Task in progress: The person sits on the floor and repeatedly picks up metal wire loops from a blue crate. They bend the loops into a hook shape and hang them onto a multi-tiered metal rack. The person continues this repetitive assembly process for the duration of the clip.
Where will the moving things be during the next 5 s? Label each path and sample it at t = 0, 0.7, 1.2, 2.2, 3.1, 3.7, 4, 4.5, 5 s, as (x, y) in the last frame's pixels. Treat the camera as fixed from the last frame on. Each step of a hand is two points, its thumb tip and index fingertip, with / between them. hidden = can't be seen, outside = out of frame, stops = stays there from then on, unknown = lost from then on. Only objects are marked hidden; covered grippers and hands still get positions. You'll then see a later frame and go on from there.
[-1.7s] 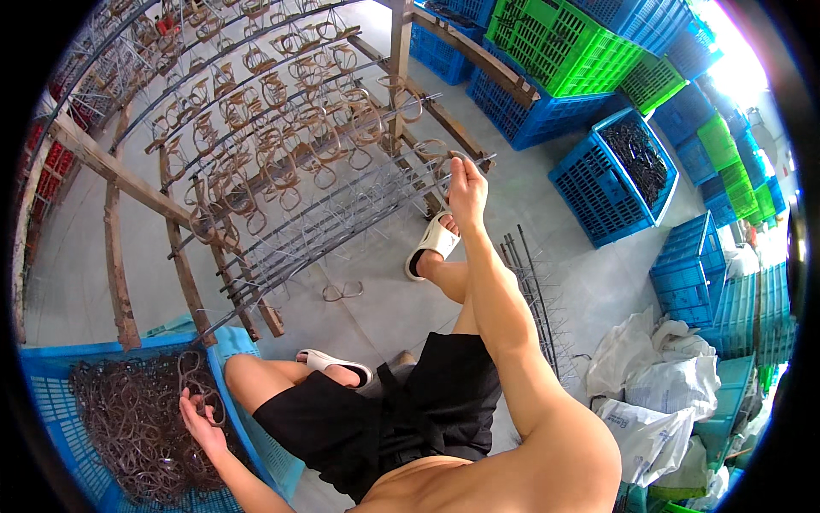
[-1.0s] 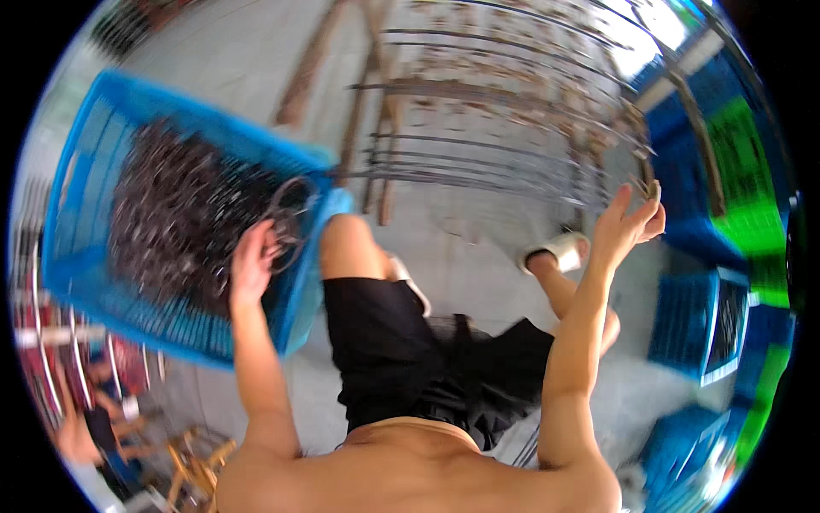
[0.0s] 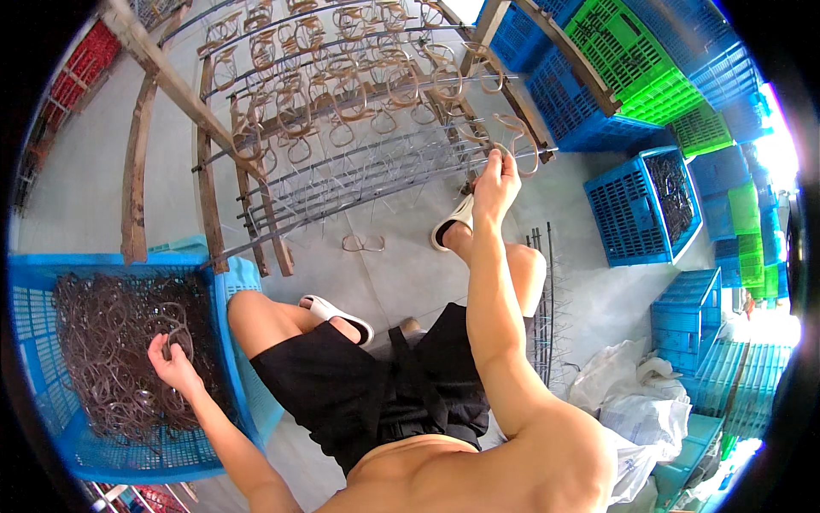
brown eyeglass frame: (174, 331) (185, 341) (172, 324) (330, 273) (424, 163) (419, 163) (407, 166) (419, 169) (419, 169)
brown eyeglass frame: hidden hidden hidden (274, 304) (278, 333) (286, 318) (305, 312) (332, 257) (371, 191)
left hand: (169, 343)/(156, 335) (165, 338)/(172, 332) (161, 348)/(167, 336) (293, 320)/(286, 313) (270, 332)/(258, 328) (274, 334)/(278, 328) (278, 336)/(288, 326) (316, 333)/(321, 317) (209, 338)/(203, 339)
right hand: (498, 153)/(488, 157) (474, 152)/(464, 155) (485, 147)/(479, 157) (335, 319)/(333, 277) (443, 164)/(434, 165) (437, 161)/(427, 158) (420, 162)/(414, 166) (354, 286)/(352, 261) (388, 187)/(381, 186)

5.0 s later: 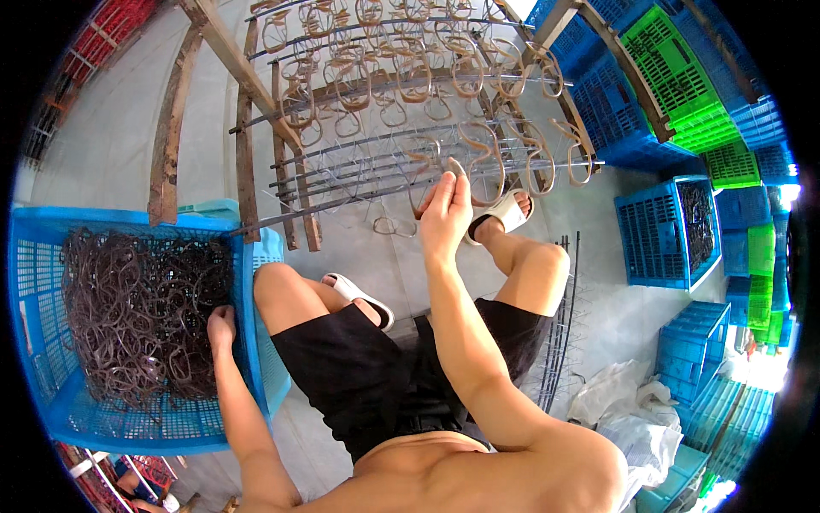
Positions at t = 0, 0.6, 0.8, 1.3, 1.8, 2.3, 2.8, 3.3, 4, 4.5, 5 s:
brown eyeglass frame: (429, 177) (424, 166) (419, 168) (408, 176) (409, 173) (416, 175) stops
brown eyeglass frame: hidden hidden hidden (209, 332) (208, 321) (198, 308) (343, 216) (361, 188) (347, 188) (345, 198) (345, 198)
brown eyeglass frame: hidden hidden hidden hidden hidden hidden (202, 312) (211, 322) (211, 317) (236, 298) (312, 210)
left hand: (226, 306)/(220, 305) (204, 338)/(206, 338) (221, 346)/(215, 344) (203, 335)/(208, 336) (197, 323)/(207, 314) (195, 349)/(206, 335) (205, 329)/(186, 313) (191, 328)/(190, 318) (185, 333)/(192, 324) (208, 343)/(226, 335) (220, 348)/(211, 318)
right hand: (445, 176)/(437, 174) (445, 170)/(436, 163) (446, 169)/(437, 161) (420, 175)/(419, 163) (427, 175)/(426, 163) (323, 276)/(329, 237) (359, 222)/(352, 209) (386, 190)/(377, 188) (360, 182)/(363, 171) (273, 292)/(276, 257) (324, 211)/(323, 205)

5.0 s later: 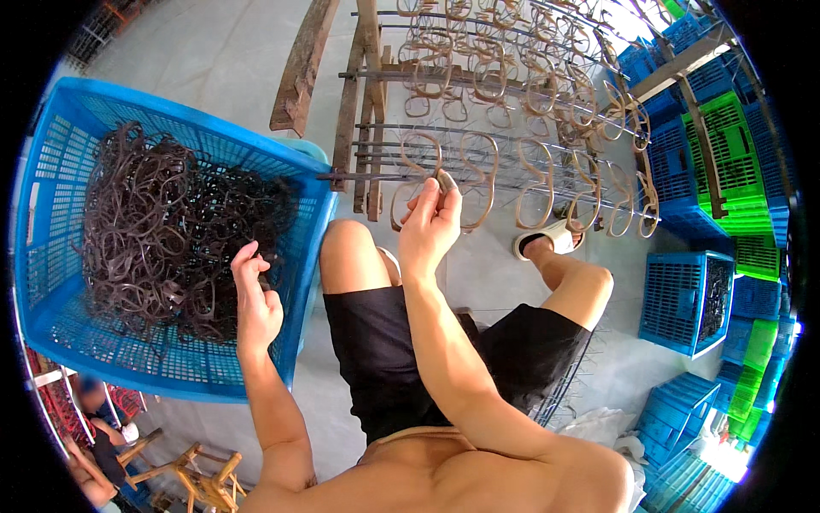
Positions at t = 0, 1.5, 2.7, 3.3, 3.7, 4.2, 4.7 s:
brown eyeglass frame: (647, 205) (647, 205) (635, 236) hidden hidden hidden hidden
brown eyeglass frame: (620, 200) (620, 200) (586, 230) hidden hidden hidden hidden
brown eyeglass frame: (583, 192) (583, 192) (540, 228) hidden hidden hidden hidden
brown eyeglass frame: (534, 183) (534, 183) (476, 222) hidden hidden hidden hidden
brown eyeglass frame: (475, 181) (475, 181) (415, 218) hidden hidden hidden hidden
brown eyeglass frame: (418, 180) (382, 157) hidden hidden hidden hidden hidden
brown eyeglass frame: hidden (257, 281) (281, 252) (603, 257) (661, 216) (646, 205) (648, 202)
left hand: (263, 294)/(266, 260) (249, 276)/(244, 270) (257, 288)/(261, 282) (266, 279)/(252, 251) (238, 251)/(233, 249) (224, 240)/(217, 232) (225, 244)/(225, 235)
right hand: (431, 184)/(429, 179) (394, 161)/(383, 164) (408, 244)/(413, 241) (616, 261)/(613, 237) (669, 230)/(662, 229) (657, 213)/(652, 211) (656, 210)/(652, 206)

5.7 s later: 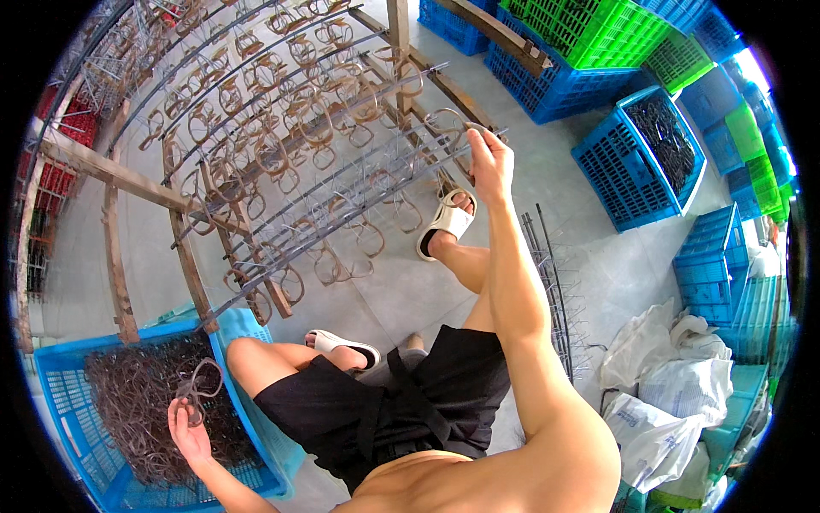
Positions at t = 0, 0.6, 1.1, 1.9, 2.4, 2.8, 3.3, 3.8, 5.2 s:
brown eyeglass frame: (199, 389) (310, 364) (339, 328) (415, 150) (417, 149) (398, 162) (417, 163) stops
brown eyeglass frame: hidden hidden (336, 367) (361, 352) (360, 351) (359, 343) (328, 371) (338, 251) (354, 193)
left hand: (178, 409)/(175, 398) (254, 378)/(257, 364) (324, 356)/(325, 342) (316, 357)/(326, 354) (315, 356)/(325, 354) (309, 351)/(320, 348) (280, 352)/(290, 353) (249, 361)/(242, 352) (221, 406)/(222, 407)
right hand: (472, 131)/(467, 138) (372, 289)/(360, 247) (372, 336)/(375, 322) (441, 143)/(433, 157) (440, 144)/(433, 157) (419, 156)/(415, 167) (332, 356)/(331, 342) (354, 260)/(348, 240) (371, 189)/(370, 182)

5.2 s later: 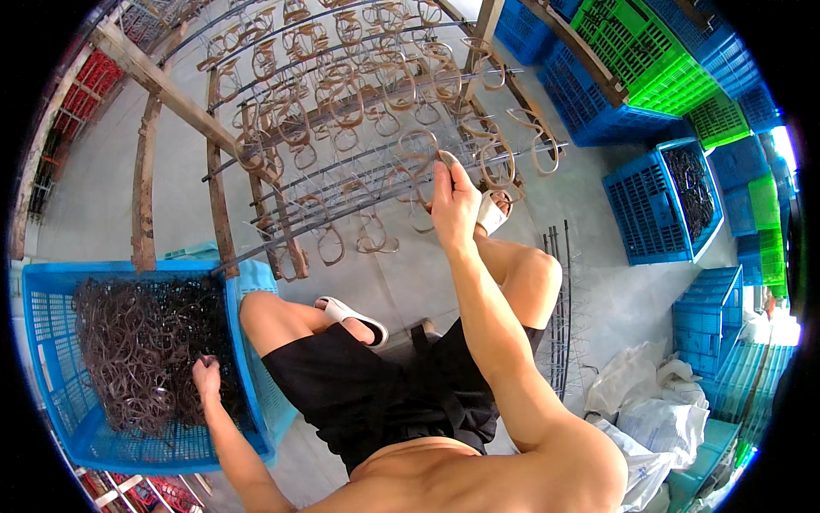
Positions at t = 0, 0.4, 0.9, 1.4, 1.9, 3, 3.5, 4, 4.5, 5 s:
brown eyeglass frame: hidden (203, 350) (202, 345) (216, 335) (281, 309) (390, 174) (385, 179) (367, 186) (381, 182) (385, 186)
brown eyeglass frame: hidden (199, 356) (199, 350) (205, 346) (258, 329) (332, 346) (320, 359) (292, 345) (304, 336) (322, 216)
left hand: (216, 360)/(217, 361) (176, 353)/(182, 357) (177, 347)/(184, 347) (186, 354)/(188, 345) (236, 330)/(247, 320) (300, 331)/(304, 311) (296, 331)/(289, 316) (280, 330)/(274, 321) (305, 331)/(299, 315) (217, 317)/(208, 317)
right hand: (441, 167)/(439, 160) (442, 163)/(441, 159) (437, 169)/(437, 170) (454, 161)/(447, 170) (309, 313)/(320, 254) (406, 180)/(401, 184) (407, 177)/(400, 185) (381, 181)/(384, 174) (385, 205)/(395, 193) (349, 211)/(344, 219)

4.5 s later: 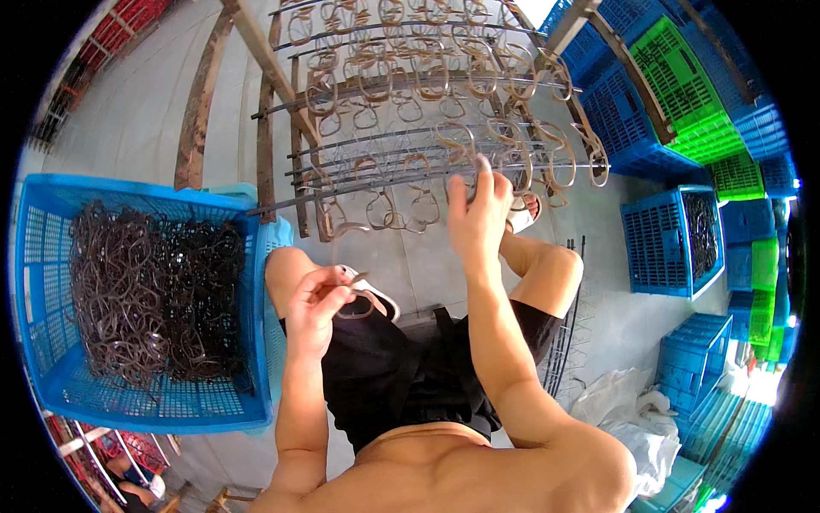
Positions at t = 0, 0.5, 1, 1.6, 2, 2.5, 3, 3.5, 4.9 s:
brown eyeglass frame: (352, 295) (400, 175) (392, 166) (400, 166) (392, 167) (385, 168) (384, 168) (392, 173) (392, 173)
brown eyeglass frame: hidden hidden hidden (227, 296) (229, 294) (221, 285) (247, 269) (283, 292) (345, 174)
brown eyeglass frame: hidden hidden hidden (225, 299) (227, 296) (217, 288) (235, 277) (219, 280) (272, 187)
left hand: (349, 292)/(345, 273) (234, 266)/(222, 265) (237, 294)/(228, 289) (218, 307)/(215, 302) (219, 305)/(216, 300) (210, 301)/(208, 296) (225, 283)/(228, 284) (255, 292)/(245, 285) (305, 192)/(302, 186)
right hand: (460, 179)/(472, 170) (423, 177)/(414, 183) (414, 167)/(404, 170) (423, 169)/(420, 187) (411, 172)/(401, 172) (397, 164)/(392, 178) (395, 165)/(396, 168) (335, 280)/(353, 238) (358, 188)/(360, 178)

